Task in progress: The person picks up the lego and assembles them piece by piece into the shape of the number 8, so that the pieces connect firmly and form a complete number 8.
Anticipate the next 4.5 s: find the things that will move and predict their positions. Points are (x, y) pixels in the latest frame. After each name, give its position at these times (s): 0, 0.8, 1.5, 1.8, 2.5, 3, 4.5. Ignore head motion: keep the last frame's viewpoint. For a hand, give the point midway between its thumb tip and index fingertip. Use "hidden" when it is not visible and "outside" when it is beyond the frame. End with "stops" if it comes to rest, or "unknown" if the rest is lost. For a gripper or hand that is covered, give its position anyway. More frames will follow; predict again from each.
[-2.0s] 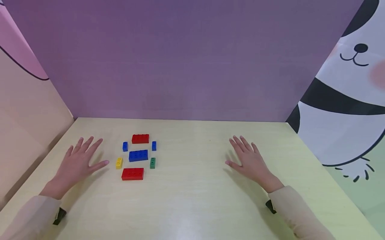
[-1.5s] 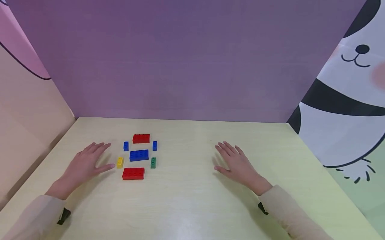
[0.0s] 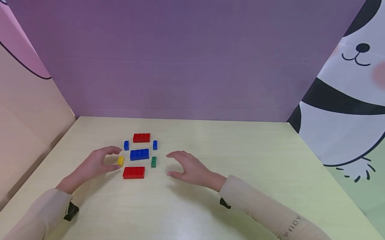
left hand: (131, 158) (133, 160) (132, 161) (132, 161) (131, 161) (131, 160) (136, 167)
right hand: (176, 163) (160, 166) (153, 168) (152, 168) stops

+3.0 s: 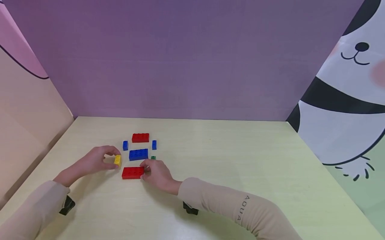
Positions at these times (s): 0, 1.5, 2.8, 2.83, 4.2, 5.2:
small yellow lego brick: (117, 160) (123, 167) stops
left hand: (130, 160) (135, 167) stops

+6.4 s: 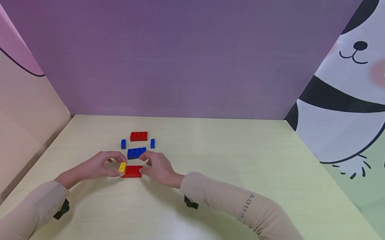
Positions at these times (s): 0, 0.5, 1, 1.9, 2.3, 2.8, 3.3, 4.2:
small green lego brick: (152, 157) (152, 157) (152, 157) (151, 160) (151, 160) (151, 160) (148, 157) (140, 164)
right hand: (149, 163) (152, 156) (156, 155) (160, 158) (161, 159) (161, 159) (158, 157) (149, 163)

